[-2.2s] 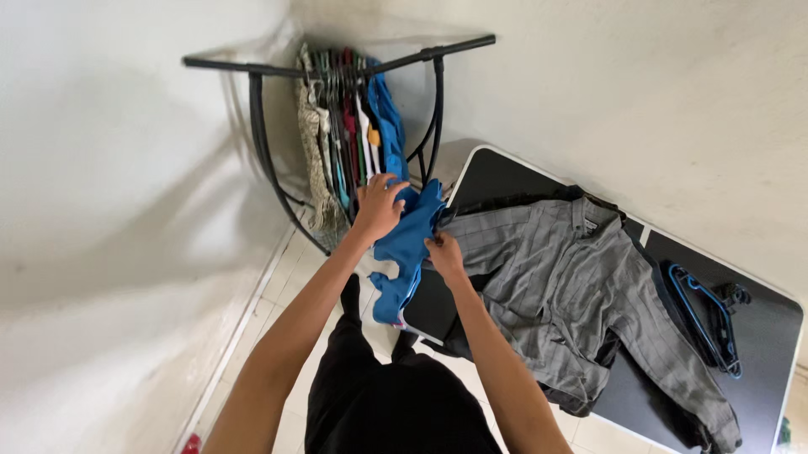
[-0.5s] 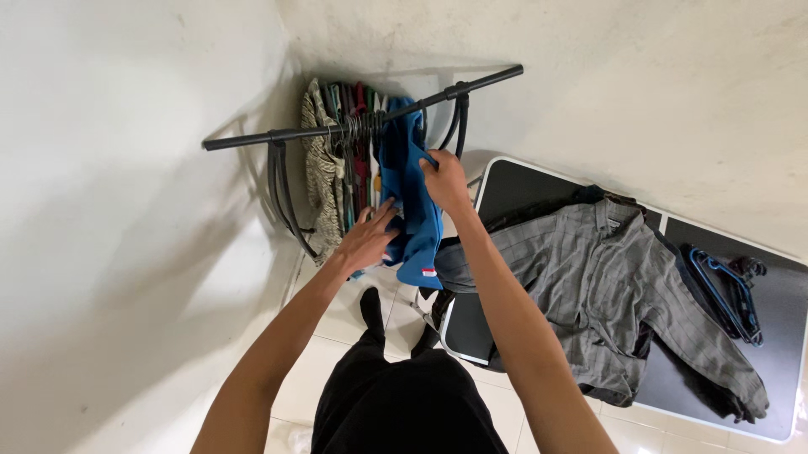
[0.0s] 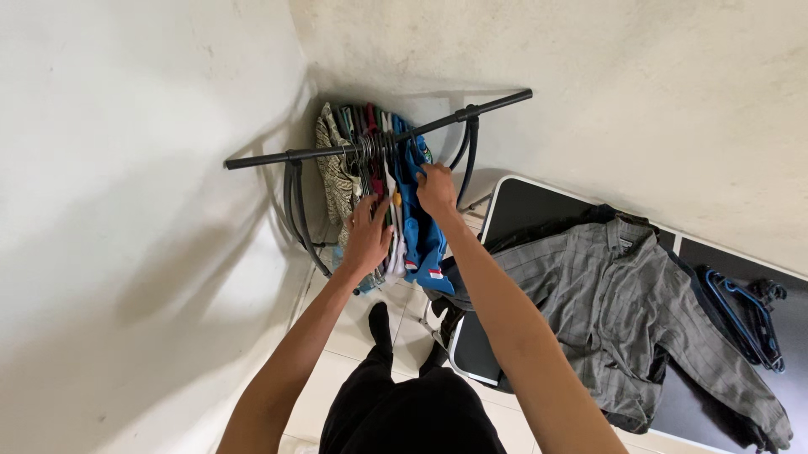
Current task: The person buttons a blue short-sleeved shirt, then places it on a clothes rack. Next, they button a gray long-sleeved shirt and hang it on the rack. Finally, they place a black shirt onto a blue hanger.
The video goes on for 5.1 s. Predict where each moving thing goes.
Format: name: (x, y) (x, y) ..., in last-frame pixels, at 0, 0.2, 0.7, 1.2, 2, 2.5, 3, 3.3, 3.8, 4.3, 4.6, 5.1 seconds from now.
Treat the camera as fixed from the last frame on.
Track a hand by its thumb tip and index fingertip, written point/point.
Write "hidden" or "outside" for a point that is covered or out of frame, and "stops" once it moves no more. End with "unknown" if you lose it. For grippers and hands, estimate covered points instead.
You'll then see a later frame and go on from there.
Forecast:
blue short-sleeved shirt: (418, 212) (418, 220) (412, 203) (421, 199) (391, 193) stops
left hand: (391, 229)/(387, 202) (390, 225)/(385, 195) (416, 237)/(386, 189) (397, 232)/(389, 185) (459, 236)/(461, 216) (549, 326)/(554, 317) (597, 382)/(603, 375) (622, 373)/(629, 366) (646, 354)/(651, 347) (687, 355)/(699, 349) (717, 356)/(733, 345) (699, 327)/(734, 312)
right hand: (420, 174)/(422, 167) (415, 181)/(422, 170) (430, 233)/(433, 222) (444, 236)/(451, 209) (465, 272)/(492, 242) (569, 357)/(596, 345) (625, 427)/(647, 413) (638, 415)/(660, 402) (665, 398)/(684, 386) (728, 402)/(759, 394) (746, 397)/(782, 391) (737, 377)/(776, 369)

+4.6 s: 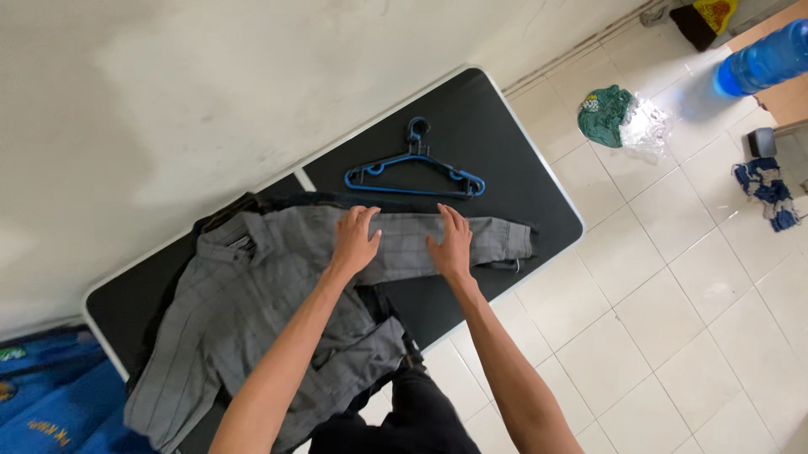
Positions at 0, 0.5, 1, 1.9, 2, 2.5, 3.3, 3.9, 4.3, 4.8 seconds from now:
gray checked long-sleeved shirt: (284, 315) (284, 315) (284, 315) (284, 315) (284, 315) (284, 315) (291, 305) (282, 309) (264, 330) (277, 332)
black plastic hanger: hidden (410, 173) (405, 174) (330, 265) (321, 270) (316, 257) (311, 234) (298, 242) (252, 270) (247, 282)
left hand: (378, 234)/(377, 212) (373, 203)/(374, 165) (368, 192)/(369, 162) (299, 302)/(284, 271) (287, 307)/(271, 278) (256, 303)/(249, 266) (223, 270)/(224, 264) (226, 275)/(233, 268) (229, 300)/(229, 292) (234, 290)/(219, 281)
right hand: (429, 238)/(441, 205) (435, 206)/(446, 170) (434, 200)/(442, 164) (337, 243)/(342, 238) (324, 248)/(328, 245) (318, 236)/(324, 234) (320, 217)/(327, 216) (305, 227)/(310, 221) (246, 255)/(249, 251) (251, 275)/(254, 269)

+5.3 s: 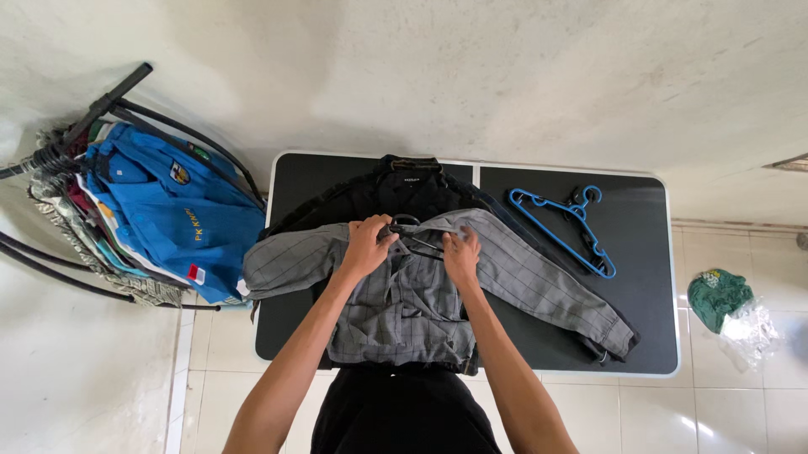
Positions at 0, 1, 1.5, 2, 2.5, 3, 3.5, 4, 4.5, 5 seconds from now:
gray checked long-sleeved shirt: (404, 288) (403, 279) (402, 278) (399, 269) stops
black plastic hanger: (401, 240) (394, 197) (393, 195) (396, 180) stops
left hand: (397, 236)/(392, 224) (398, 195)/(382, 181) (395, 193)/(386, 182) (387, 218)/(385, 214) (399, 212)/(396, 208) (398, 208)/(396, 212) (399, 213)/(396, 217) (402, 210)/(400, 214) (404, 215)/(402, 214) (398, 215)/(396, 217)
right hand: (445, 237)/(447, 236) (447, 236)/(467, 224) (440, 241)/(439, 242) (434, 226)/(438, 220) (438, 221)/(435, 223) (432, 224)/(431, 226) (409, 214)/(410, 214) (415, 215)/(408, 214) (410, 219)/(406, 221) (408, 220)/(406, 221)

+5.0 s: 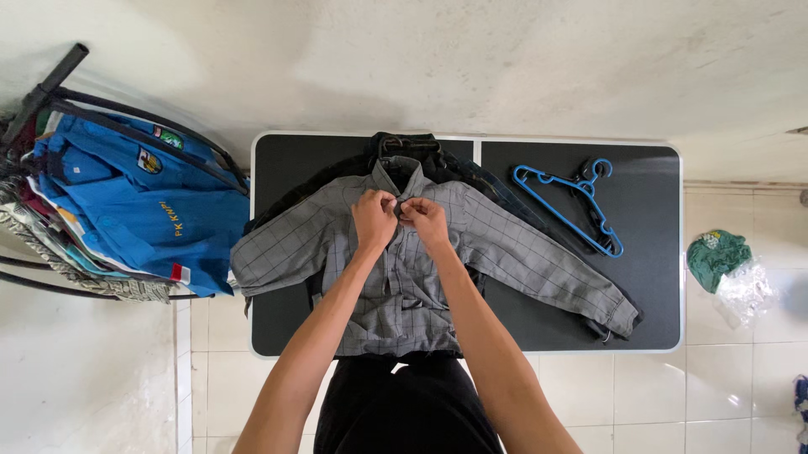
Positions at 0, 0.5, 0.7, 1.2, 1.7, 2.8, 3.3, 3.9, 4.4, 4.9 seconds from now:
left hand: (394, 202)/(391, 203) (394, 196)/(392, 197) (398, 197)/(396, 197) (404, 224)/(400, 219) (404, 229)/(404, 227) (398, 224)/(395, 226) (399, 222)/(396, 226) (392, 220)/(391, 222) (393, 223)/(391, 223) (395, 217)/(395, 220)
right hand: (405, 206)/(403, 206) (391, 224)/(411, 216) (407, 221)/(410, 217) (423, 228)/(424, 221) (422, 230)/(425, 219) (411, 224)/(410, 217) (402, 230)/(409, 222) (407, 229)/(410, 222) (404, 228)/(407, 226) (389, 247)/(408, 243)

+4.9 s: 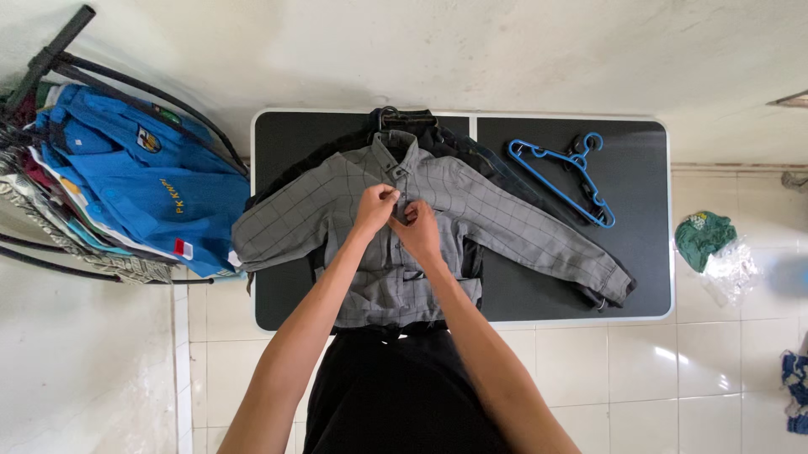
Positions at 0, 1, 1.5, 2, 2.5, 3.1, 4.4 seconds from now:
left hand: (397, 192)/(396, 196) (392, 213)/(397, 212) (401, 219)/(399, 218) (396, 227)/(391, 227) (395, 227)/(390, 229) (399, 229)/(395, 228) (402, 224)/(402, 219)
right hand: (391, 220)/(410, 216) (417, 228)/(420, 226) (417, 230)/(421, 225) (411, 225)/(414, 219) (405, 227)/(407, 223) (407, 235)/(407, 231) (409, 250)/(413, 247)

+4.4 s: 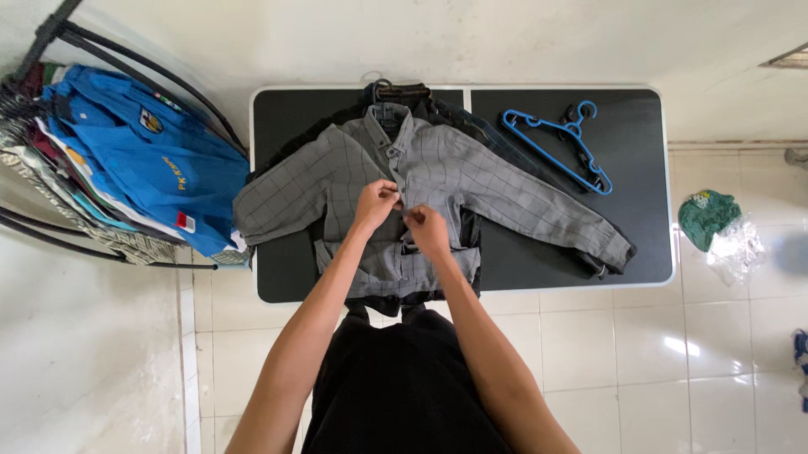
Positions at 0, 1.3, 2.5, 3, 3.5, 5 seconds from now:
left hand: (398, 193)/(398, 188) (393, 218)/(393, 218) (395, 220)/(394, 220) (396, 216)/(392, 221) (397, 217)/(393, 217) (391, 279)/(386, 262)
right hand: (407, 219)/(410, 216) (414, 222)/(416, 224) (407, 224)/(404, 221) (401, 226)/(404, 227) (406, 221)/(404, 223) (420, 252)/(428, 252)

